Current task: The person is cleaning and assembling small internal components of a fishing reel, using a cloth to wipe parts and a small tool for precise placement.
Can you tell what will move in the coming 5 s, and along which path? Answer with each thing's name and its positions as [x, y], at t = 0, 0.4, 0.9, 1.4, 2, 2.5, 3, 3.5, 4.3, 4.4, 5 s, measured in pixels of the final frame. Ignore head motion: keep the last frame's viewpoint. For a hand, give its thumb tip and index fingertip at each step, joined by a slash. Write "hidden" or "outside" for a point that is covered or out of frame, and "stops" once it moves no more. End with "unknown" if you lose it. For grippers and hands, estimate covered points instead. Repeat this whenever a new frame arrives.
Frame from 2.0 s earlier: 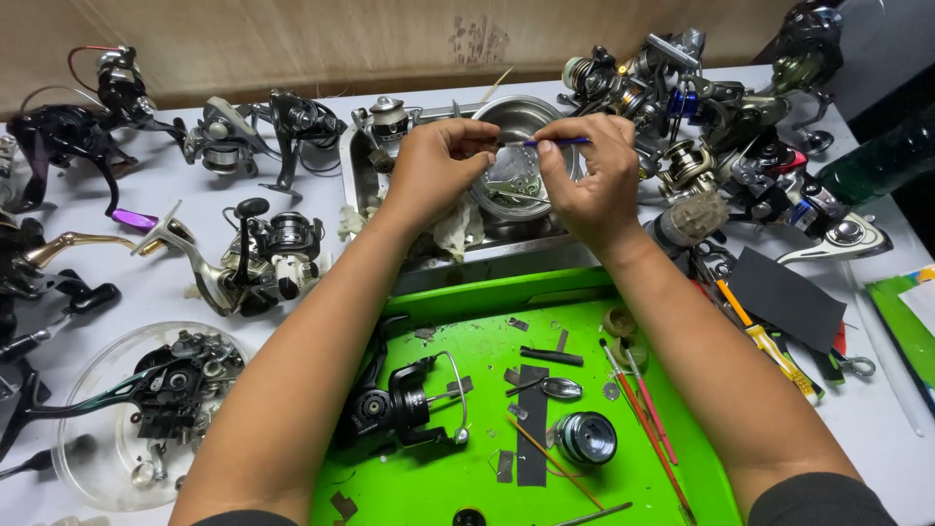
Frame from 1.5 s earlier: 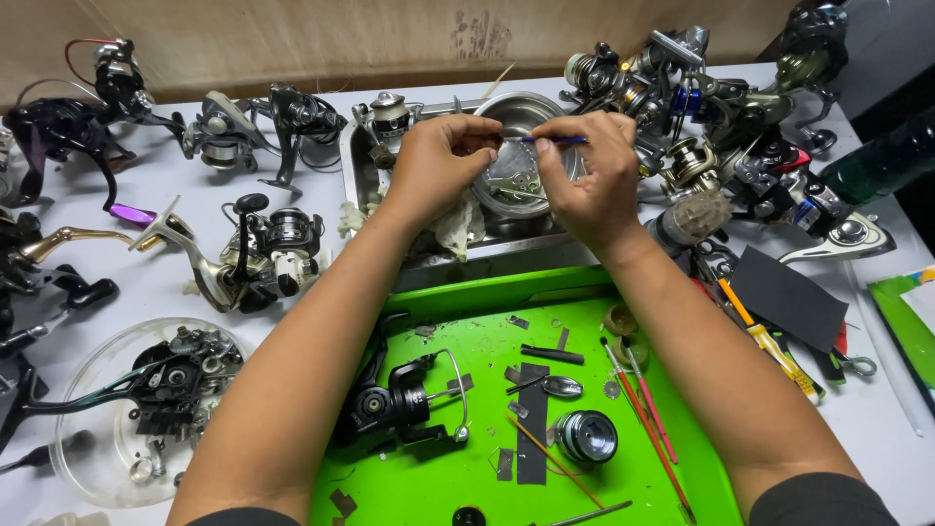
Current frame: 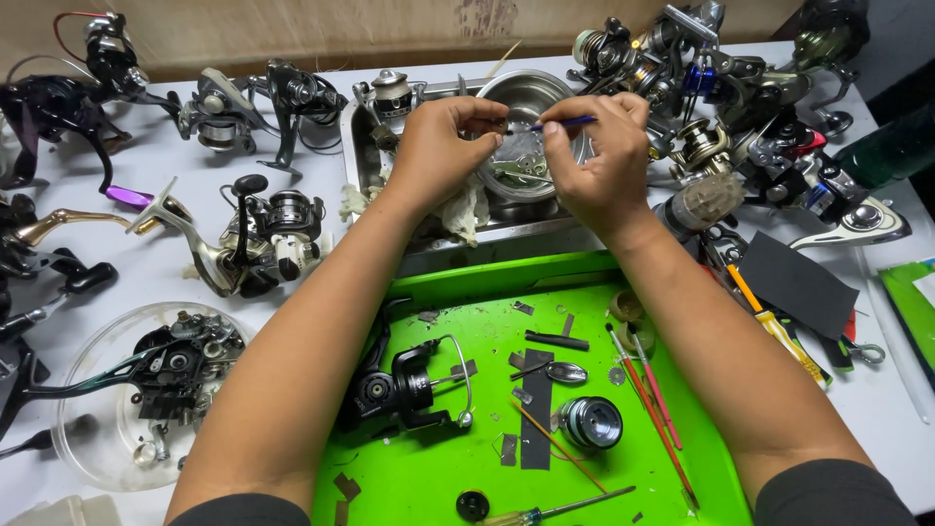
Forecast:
small blue-handled brush: [554, 123] [540, 133] [549, 124] [564, 114] [544, 128] [539, 131] [523, 145] [552, 117] [546, 125] stops
left hand: [499, 138]/[509, 114] [501, 138]/[514, 112] [499, 130]/[503, 122] [505, 124]/[512, 107] [501, 113]/[502, 105] [500, 113]/[503, 100] [501, 114]/[506, 107] [500, 117]/[502, 99] [498, 111]/[498, 98] stops
right hand: [551, 125]/[545, 129] [539, 133]/[532, 137] [548, 125]/[543, 128] [564, 116]/[556, 116] [543, 128]/[540, 129] [536, 132]/[534, 131] [516, 150]/[513, 144] [556, 118]/[550, 114] [543, 129]/[538, 127] stops

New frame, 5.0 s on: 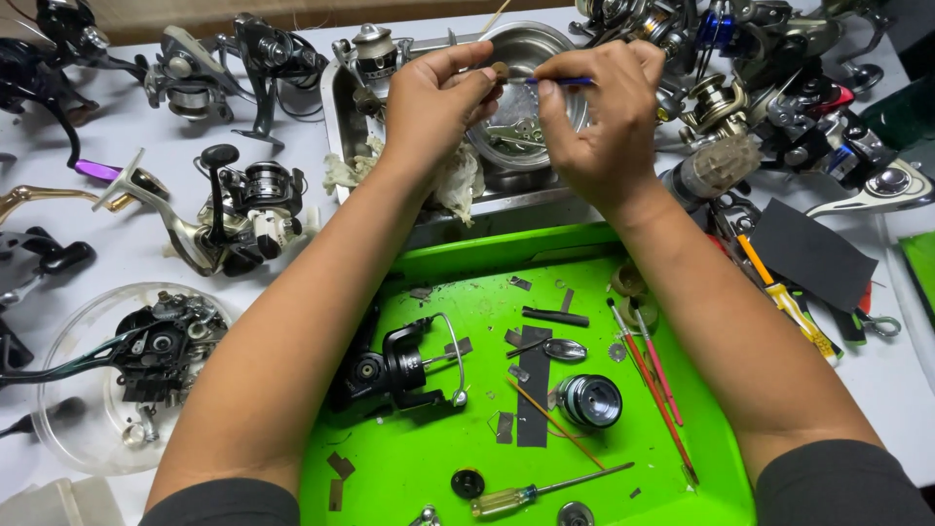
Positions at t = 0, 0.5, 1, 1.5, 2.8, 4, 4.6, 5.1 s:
small blue-handled brush: [546, 80] [538, 88] [540, 87] [557, 77] [545, 80] [553, 72] [518, 105] [531, 90]
right hand: [549, 86]/[544, 81] [537, 89]/[532, 90] [540, 88]/[535, 87] [559, 78]/[550, 79] [546, 82]/[538, 84] [557, 74]/[547, 74] [514, 106]/[510, 103] [528, 91]/[524, 91]

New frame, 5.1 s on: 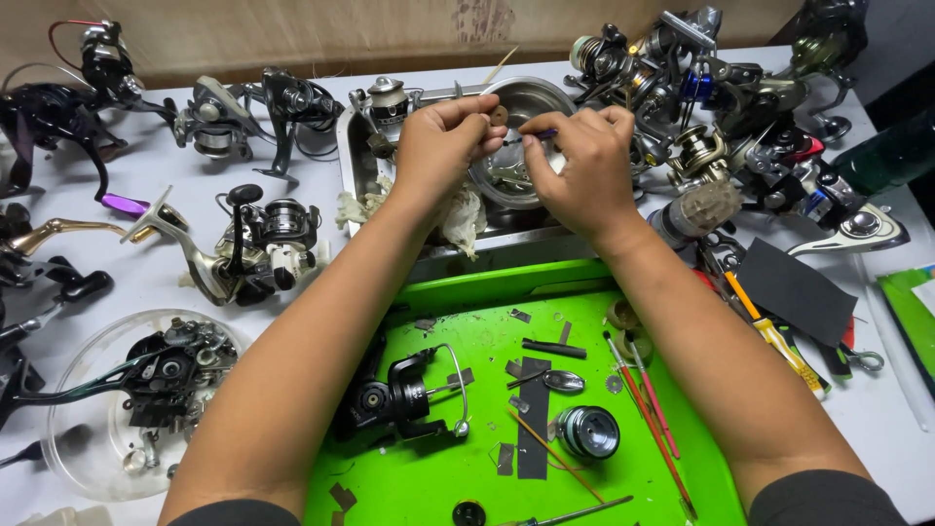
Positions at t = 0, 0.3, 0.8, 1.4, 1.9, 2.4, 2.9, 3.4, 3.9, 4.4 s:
small blue-handled brush: [530, 137] [545, 123] [542, 135] [542, 135] [549, 133] stops
left hand: [485, 122]/[499, 101] [498, 119]/[497, 102] [506, 114]/[507, 109] [500, 120]/[501, 101] stops
right hand: [528, 139]/[524, 138] [542, 123]/[538, 120] [538, 135]/[532, 133] [538, 134]/[532, 132] [547, 137]/[543, 134] [549, 137]/[544, 134] [550, 134]/[543, 129] [547, 132]/[542, 127] stops

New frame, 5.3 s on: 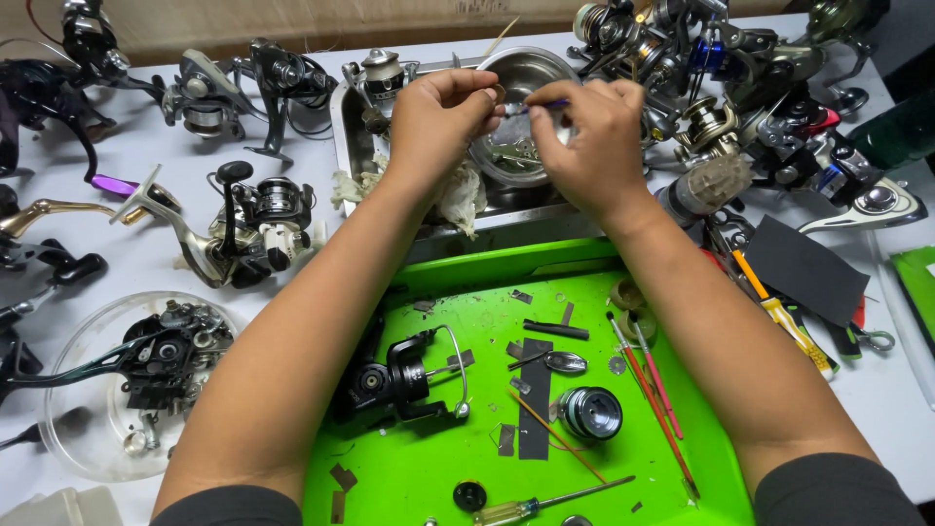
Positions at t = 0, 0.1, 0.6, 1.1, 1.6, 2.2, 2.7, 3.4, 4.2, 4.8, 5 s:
small blue-handled brush: [535, 108] [558, 93] [548, 97] [556, 100] [553, 103] [546, 104] [545, 114] [525, 124] [556, 99] stops
right hand: [534, 109]/[528, 107] [561, 91]/[555, 92] [546, 103]/[541, 98] [555, 105]/[549, 100] [553, 110]/[547, 105] [546, 107]/[539, 104] [542, 112]/[536, 116] [520, 128]/[515, 126] [556, 103]/[553, 96] [551, 106]/[544, 98] [551, 102]/[545, 99]

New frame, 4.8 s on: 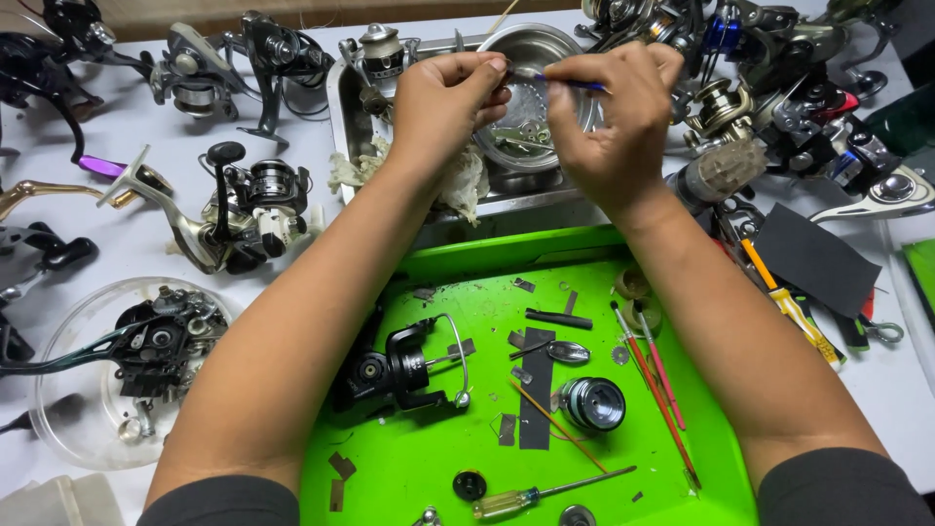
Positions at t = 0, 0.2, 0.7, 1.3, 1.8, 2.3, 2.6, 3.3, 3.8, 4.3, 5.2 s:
small blue-handled brush: [557, 80] [560, 80] [556, 81] [558, 84] [551, 86] [540, 98] [555, 89] [568, 78] [568, 74] [548, 85] [557, 79]
left hand: [503, 62]/[507, 63] [502, 65]/[509, 65] [504, 68]/[510, 69] [500, 70]/[508, 73] [499, 71]/[510, 72] [503, 71]/[511, 74] [498, 77]/[505, 72] [504, 73]/[508, 67] [500, 75]/[505, 69] [501, 77]/[507, 62] [507, 80]/[508, 65]
right hand: [559, 86]/[551, 77] [559, 82]/[553, 78] [557, 84]/[548, 80] [558, 89]/[548, 87] [554, 92]/[544, 87] [540, 101]/[531, 103] [555, 84]/[547, 80] [571, 77]/[560, 75] [571, 71]/[559, 69] [546, 84]/[536, 82] [559, 83]/[549, 80]

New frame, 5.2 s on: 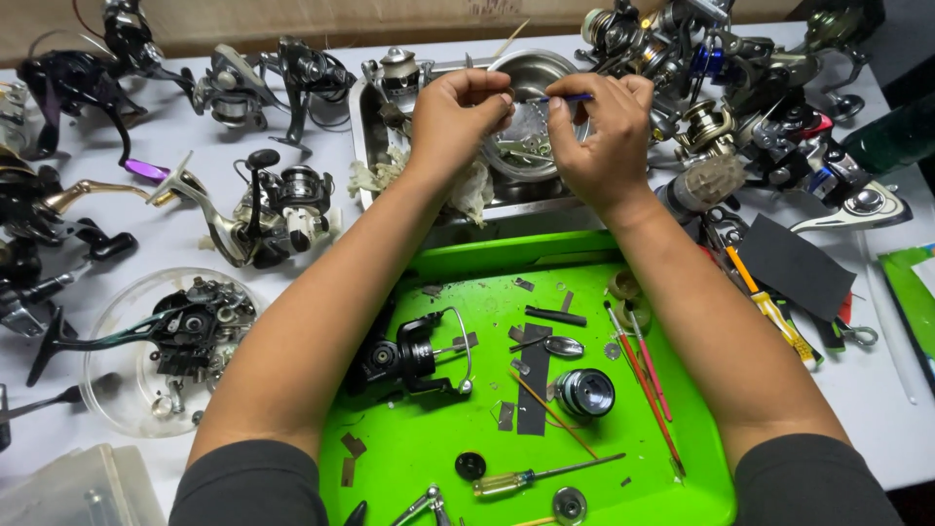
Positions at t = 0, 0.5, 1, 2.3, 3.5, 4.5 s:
small blue-handled brush: [555, 98] [556, 103] [547, 105] [543, 107] [544, 101] [535, 117]
right hand: [557, 101]/[549, 99] [555, 107]/[548, 101] [545, 108]/[542, 106] [546, 112]/[542, 110] [545, 106]/[538, 107] [531, 124]/[525, 117]

